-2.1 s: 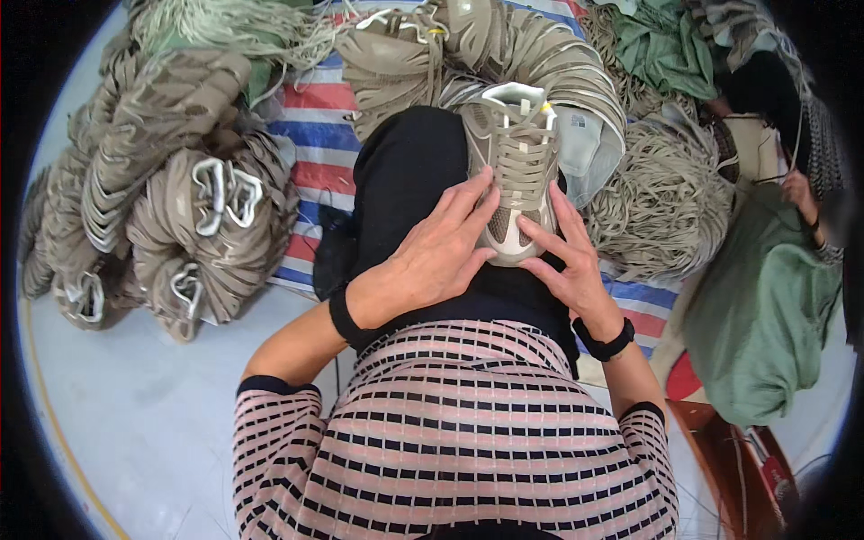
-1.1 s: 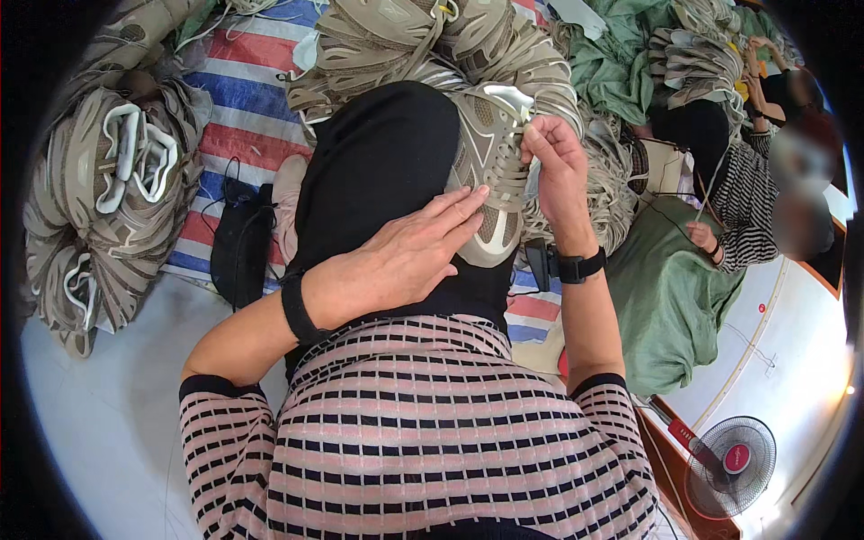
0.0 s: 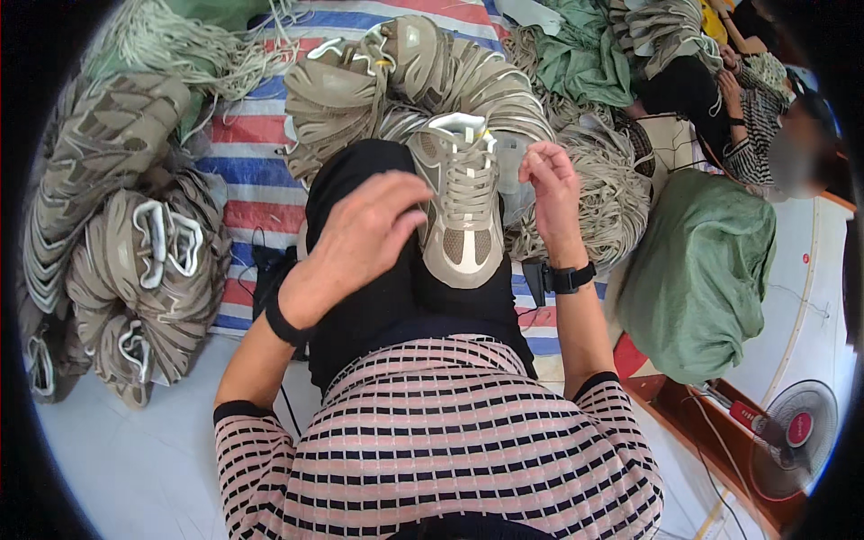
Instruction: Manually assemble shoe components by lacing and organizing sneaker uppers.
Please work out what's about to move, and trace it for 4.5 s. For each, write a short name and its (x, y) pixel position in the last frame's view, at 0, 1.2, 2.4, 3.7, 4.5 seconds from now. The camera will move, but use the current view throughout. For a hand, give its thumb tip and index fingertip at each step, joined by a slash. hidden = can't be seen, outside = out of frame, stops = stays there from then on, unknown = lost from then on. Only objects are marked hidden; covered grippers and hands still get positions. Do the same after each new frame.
laced beige sneaker upper: (462, 202) (453, 201) (450, 201) (444, 188) hidden
left hand: (417, 217)/(427, 194) (415, 138)/(428, 125) (430, 159)/(426, 148) outside (328, 41)/(333, 10)
right hand: (533, 155)/(531, 148) (486, 169)/(483, 166) (475, 148)/(473, 158) (453, 249)/(423, 196) (618, 128)/(616, 127)

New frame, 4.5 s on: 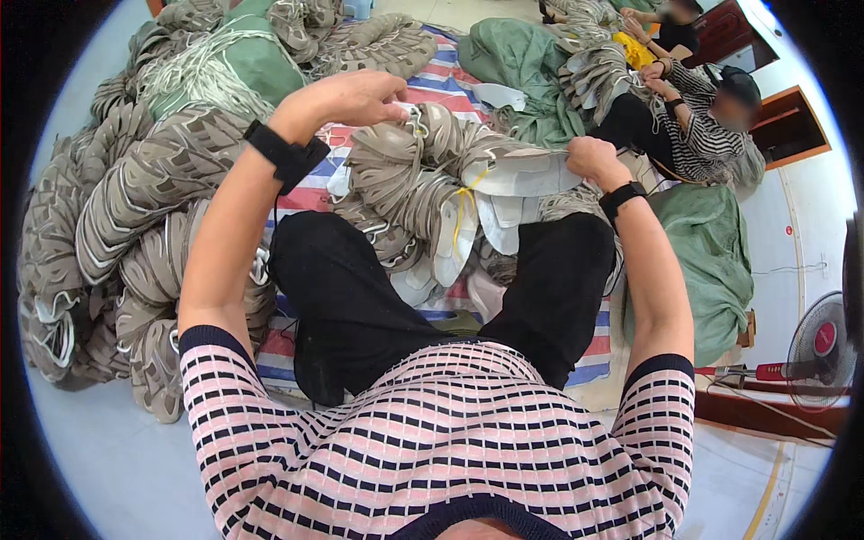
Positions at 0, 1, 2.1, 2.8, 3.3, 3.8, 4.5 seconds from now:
bundle of beige sneaker uppers with yellow tie: (439, 162) (425, 165) (415, 174) (424, 167) (414, 168) (423, 169) (423, 164)
left hand: (400, 113)/(397, 96) (496, 184)/(495, 158) (373, 118)/(371, 110) (418, 231)/(415, 201) (375, 189)/(378, 168) (349, 191)/(328, 186) (338, 217)/(332, 209)
right hand: (575, 161)/(574, 162) (447, 248)/(466, 200) (500, 213)/(513, 195) (449, 181)/(443, 188) (425, 186)/(430, 164) (447, 198)/(456, 194) (460, 165)/(445, 166)

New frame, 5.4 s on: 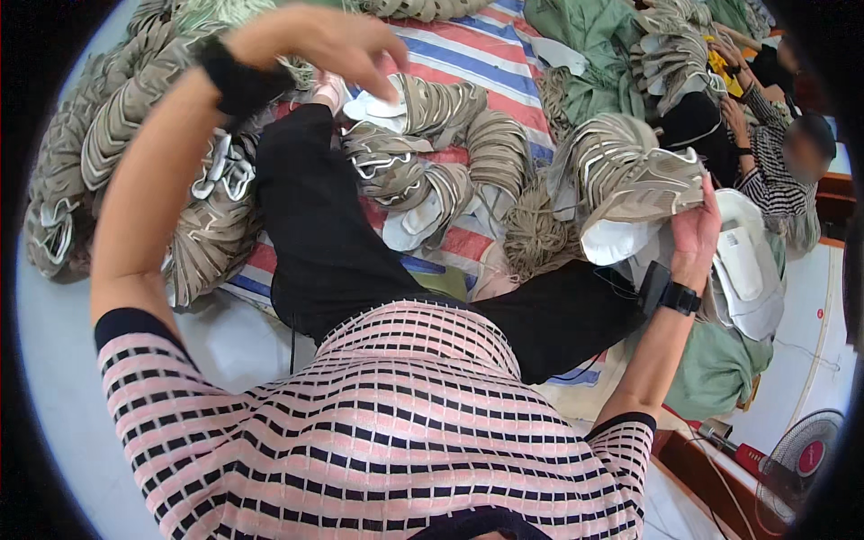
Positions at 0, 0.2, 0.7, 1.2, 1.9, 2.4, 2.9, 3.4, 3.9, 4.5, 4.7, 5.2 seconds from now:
bundle of beige sneaker uppers with yellow tie: (641, 189) (618, 203) (617, 212) (618, 213) (622, 204) (604, 141) (453, 113) (448, 68) stops
bundle of unlaced beige sneaker uppers: (439, 151) (439, 151) (440, 147) (443, 146) (453, 125) (347, 42) (293, 68) (336, 59) (408, 21) (463, 145) (458, 137) (456, 144)
left hand: (389, 99)/(398, 62) (455, 183)/(448, 164) (474, 202)/(464, 177) (465, 189)/(461, 172) (429, 56)/(433, 46) (244, 38)/(255, 21) (192, 69)/(210, 59) (235, 22)/(249, 13) unknown
right hand: (708, 179)/(694, 162) (680, 193)/(667, 180) (683, 205)/(666, 192) (683, 212)/(669, 200) (689, 205)/(674, 189) (689, 122)/(673, 105) (456, 139)/(444, 144) (460, 157)/(462, 156) (432, 108)/(380, 108) (505, 214)/(514, 207) (528, 189)/(532, 186) (508, 204)/(526, 200)

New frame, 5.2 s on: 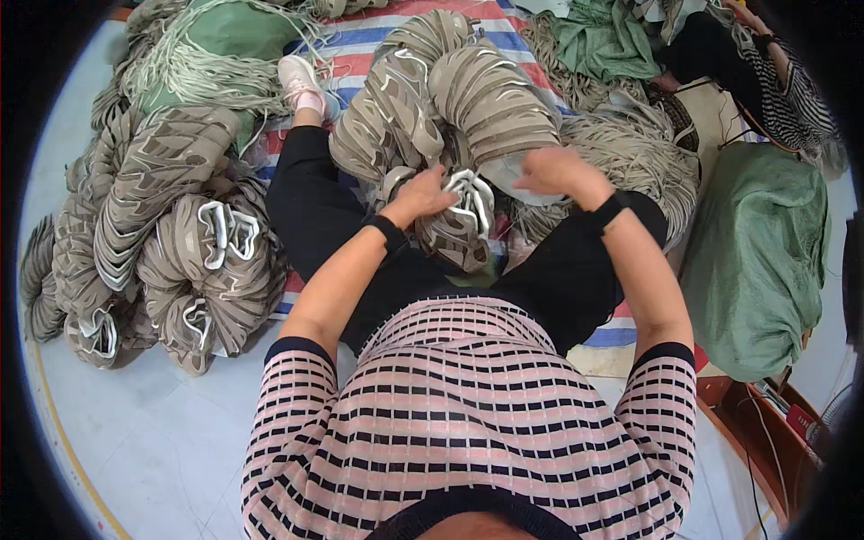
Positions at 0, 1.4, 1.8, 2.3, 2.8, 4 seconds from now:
bundle of unlaced beige sneaker uppers: (448, 135) (555, 82) (528, 96) (522, 122) (517, 143) (478, 148)
left hand: (455, 196)/(441, 172) (399, 160)/(388, 105) (343, 126)/(329, 105) (441, 171)/(434, 131) (459, 167)/(415, 132) (361, 60)/(408, 57)
right hand: (515, 187)/(536, 177) (656, 39)/(623, 25) (636, 20)/(604, 13) (591, 70)/(564, 67) (604, 96)/(584, 90) (577, 114)/(555, 99)

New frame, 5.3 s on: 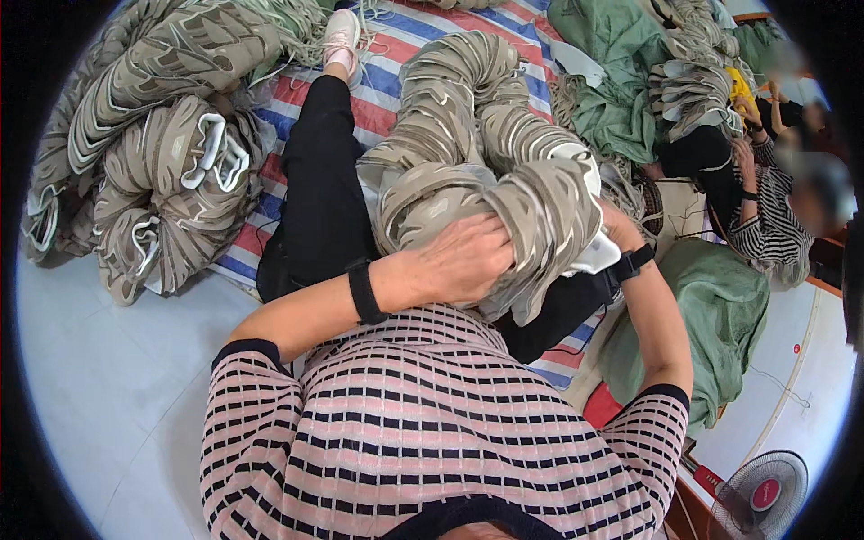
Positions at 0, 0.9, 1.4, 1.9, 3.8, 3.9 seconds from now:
bundle of unlaced beige sneaker uppers: (499, 223) (498, 217) (487, 199) (484, 199) (498, 202) (499, 201)
left hand: (499, 265)/(524, 242) (395, 157)/(452, 137) (377, 110)/(428, 99) (457, 209)/(427, 176) (430, 197)/(455, 179) (433, 197)/(457, 178)
right hand: (558, 205)/(544, 181) (577, 203)/(558, 191) (572, 177)/(553, 167) (503, 186)/(505, 169) (605, 214)/(603, 197) (598, 209)/(599, 194)

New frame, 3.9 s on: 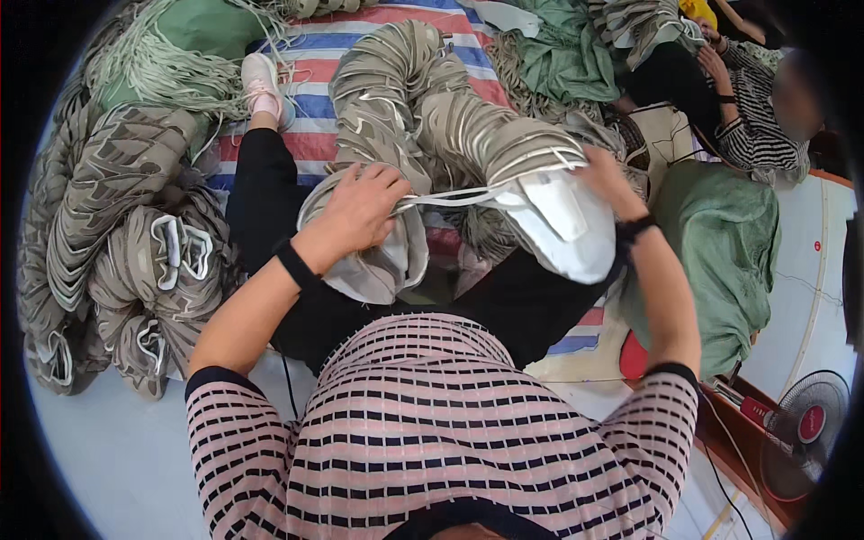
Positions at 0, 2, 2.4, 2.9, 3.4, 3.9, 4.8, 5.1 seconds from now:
bundle of unlaced beige sneaker uppers: (459, 197) (455, 202) (468, 188) (466, 182) (497, 189) (486, 182) (470, 189) (463, 186)
left hand: (388, 219)/(404, 194) (384, 248)/(398, 202) (422, 248)/(425, 176) (414, 165)/(430, 130) (426, 150)/(434, 123) (441, 230)/(451, 207) (425, 171)/(441, 161) (442, 176)/(450, 166)
right hand: (570, 170)/(566, 153) (493, 216)/(498, 212) (538, 166)/(533, 164) (516, 153)/(509, 120) (567, 158)/(559, 134) (565, 132)/(556, 114) (516, 171)/(501, 136) (502, 171)/(465, 139)

